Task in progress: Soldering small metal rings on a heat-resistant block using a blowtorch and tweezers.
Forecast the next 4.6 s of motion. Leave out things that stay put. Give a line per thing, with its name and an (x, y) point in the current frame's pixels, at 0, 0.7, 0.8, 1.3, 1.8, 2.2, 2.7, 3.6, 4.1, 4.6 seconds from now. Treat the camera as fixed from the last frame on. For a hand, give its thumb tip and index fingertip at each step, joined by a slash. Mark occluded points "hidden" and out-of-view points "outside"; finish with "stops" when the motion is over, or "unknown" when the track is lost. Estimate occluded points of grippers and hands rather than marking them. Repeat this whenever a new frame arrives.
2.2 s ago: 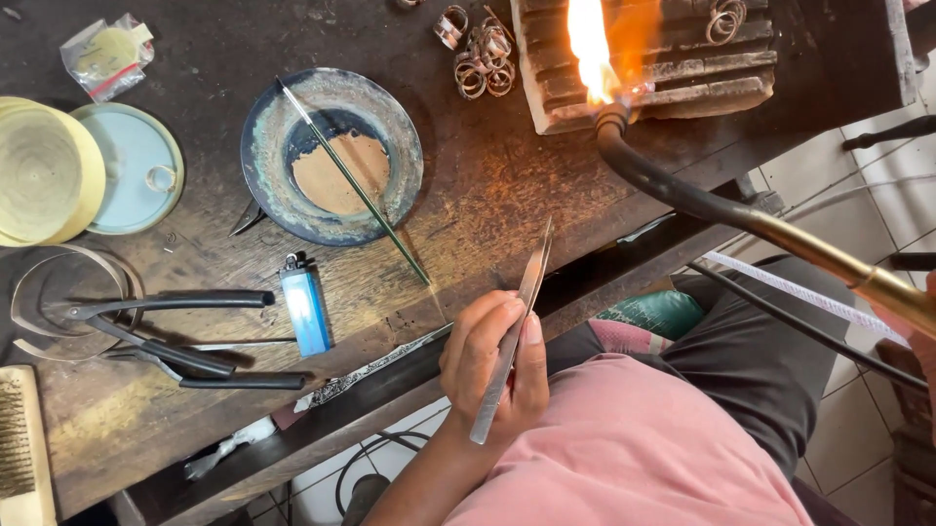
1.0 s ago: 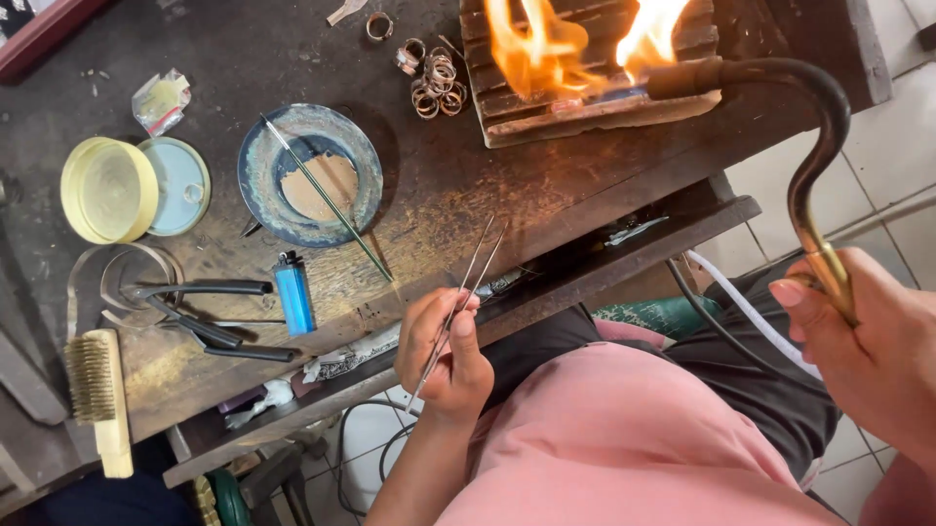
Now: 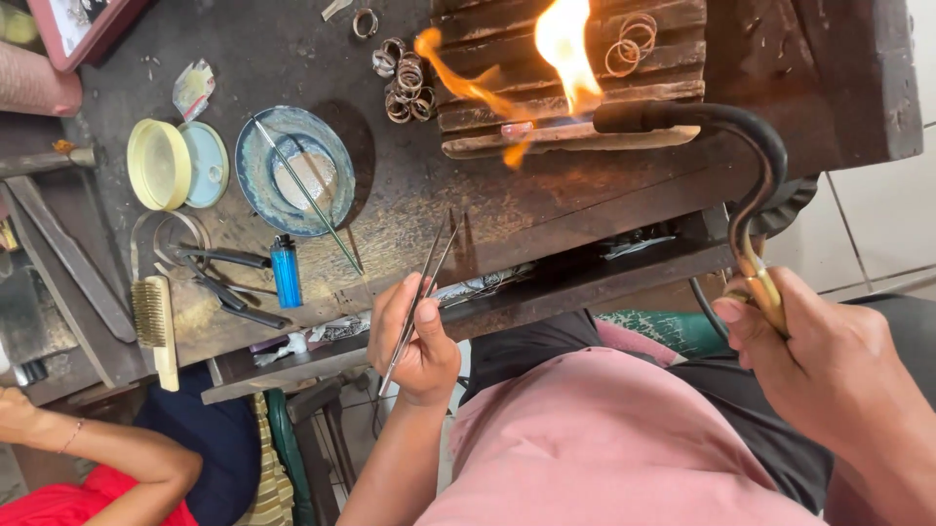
curved-neck brass blowtorch: (752, 202) (933, 288) (899, 279) (772, 247) (809, 274) (740, 234) (764, 230) (758, 236) (753, 239) (784, 228)
metal tweezers: (418, 302) (420, 307) (411, 311) (394, 309) (400, 245) (415, 251) (426, 241) stops
left hand: (423, 305)/(414, 281) (431, 305)/(414, 287) (421, 311)/(404, 293) (402, 313)/(390, 295) (413, 252)/(393, 233) (430, 253)/(409, 236) (440, 246)/(420, 227) (442, 242)/(423, 224) (433, 244)/(413, 223) (434, 245)/(413, 224)
right hand: (737, 310)/(754, 324) (835, 301)/(814, 326) (800, 314)/(782, 362) (699, 329)/(705, 336) (717, 321)/(712, 359) (684, 329)/(694, 334) (697, 318)/(704, 333) (690, 322)/(696, 328) (686, 323)/(692, 333) (701, 315)/(705, 324)

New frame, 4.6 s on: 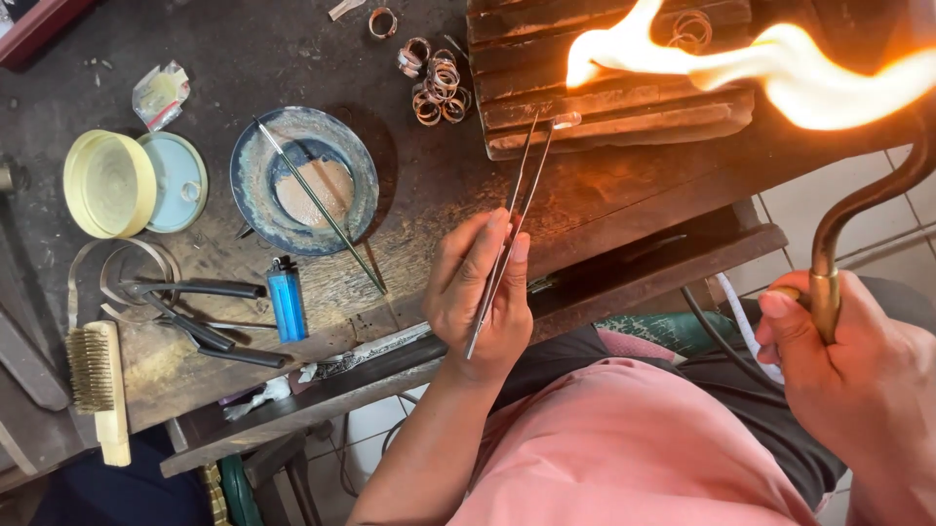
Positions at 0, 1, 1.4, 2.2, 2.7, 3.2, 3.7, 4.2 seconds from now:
curved-neck brass blowtorch: (856, 203) (852, 202) (853, 203) (847, 204) (812, 221) (902, 225) (864, 223) (859, 213)
metal tweezers: (509, 238) (515, 236) (518, 238) (531, 237) (510, 246) (499, 254) (506, 248) (524, 240)
left hand: (520, 242)/(502, 218) (527, 239)/(511, 218) (530, 240)/(514, 219) (544, 241)/(528, 218) (524, 249)/(506, 225) (518, 253)/(497, 231) (523, 247)/(503, 226) (540, 236)/(518, 217)
right hand: (780, 297)/(777, 307) (777, 293)/(773, 308) (777, 294)/(774, 312) (774, 295)/(770, 311) (757, 321)/(761, 329) (800, 296)/(786, 321) (768, 299)/(767, 323) (766, 300)/(765, 315)

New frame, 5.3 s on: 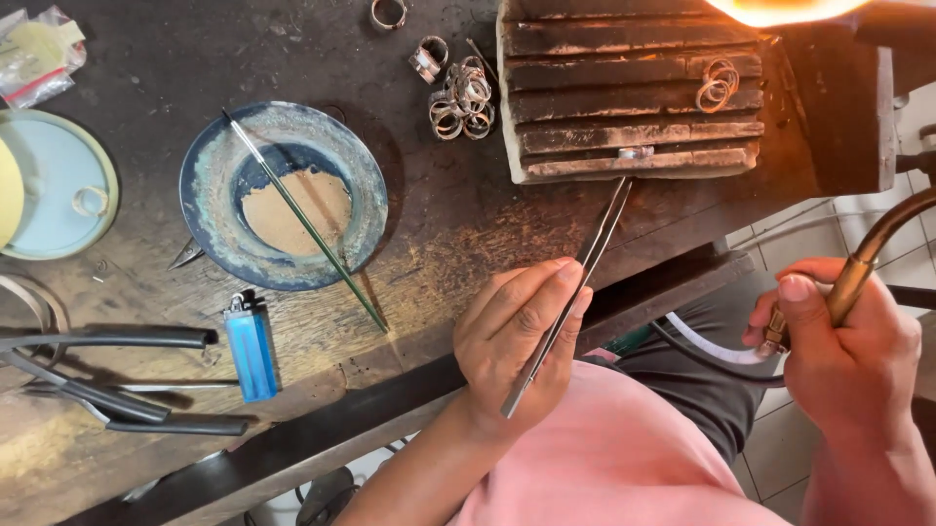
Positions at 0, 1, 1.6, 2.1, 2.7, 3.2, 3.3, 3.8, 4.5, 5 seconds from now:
curved-neck brass blowtorch: (888, 224) (845, 167) (857, 151) (854, 155) (849, 156) (844, 153) (845, 152) (849, 160) (854, 182) (810, 209)
metal tweezers: (572, 297) (628, 300) (577, 228) (690, 72) (677, 32) outside outside outside (607, 112) (650, 280)
small silver ring: (635, 153) (635, 153) (650, 138) (669, 174) (655, 173) (643, 143) (643, 143) (641, 138) (709, 127) (694, 161)
left hand: (583, 294)/(575, 270) (643, 299)/(634, 273) (596, 230)/(591, 202) (713, 129)/(697, 144) (688, 44)/(684, 50) outside outside (595, 3)/(585, 19) (657, 127)/(652, 116) (647, 267)/(680, 262)
right hand: (793, 273)/(786, 285) (770, 250)/(764, 271) (780, 247)/(777, 269) (781, 249)/(774, 272) (777, 247)/(774, 270) (772, 243)/(766, 263) (773, 242)/(766, 263) (776, 243)/(769, 262) (788, 257)/(777, 273) (767, 299)/(759, 312)

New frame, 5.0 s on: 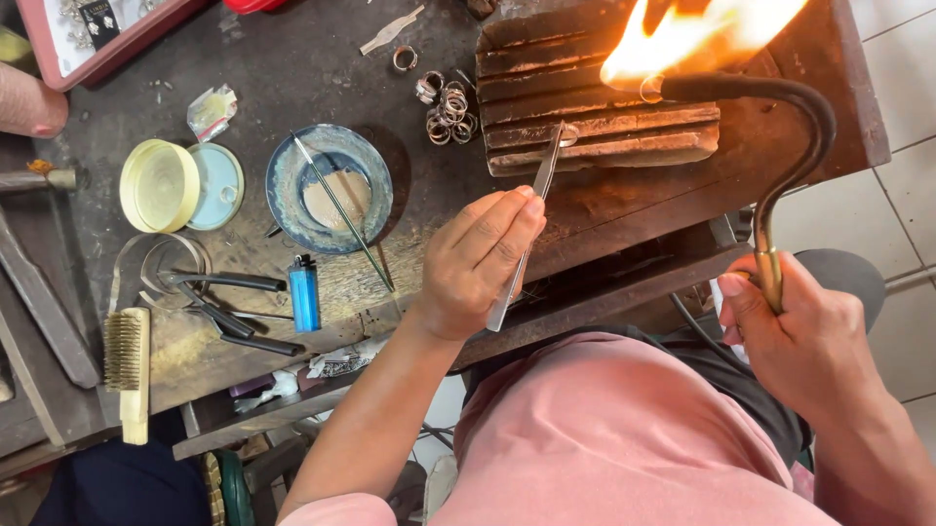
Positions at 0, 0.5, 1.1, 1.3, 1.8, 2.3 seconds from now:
curved-neck brass blowtorch: (778, 187) (780, 191) (764, 194) (761, 192) (753, 199) (759, 202)
metal tweezers: (528, 226) (532, 230) (503, 221) (512, 216) (502, 228) (493, 231)
left hand: (538, 221)/(539, 208) (541, 224)/(541, 212) (517, 222)/(506, 201) (522, 213)/(516, 196) (516, 228)/(510, 210) (504, 232)/(497, 212)

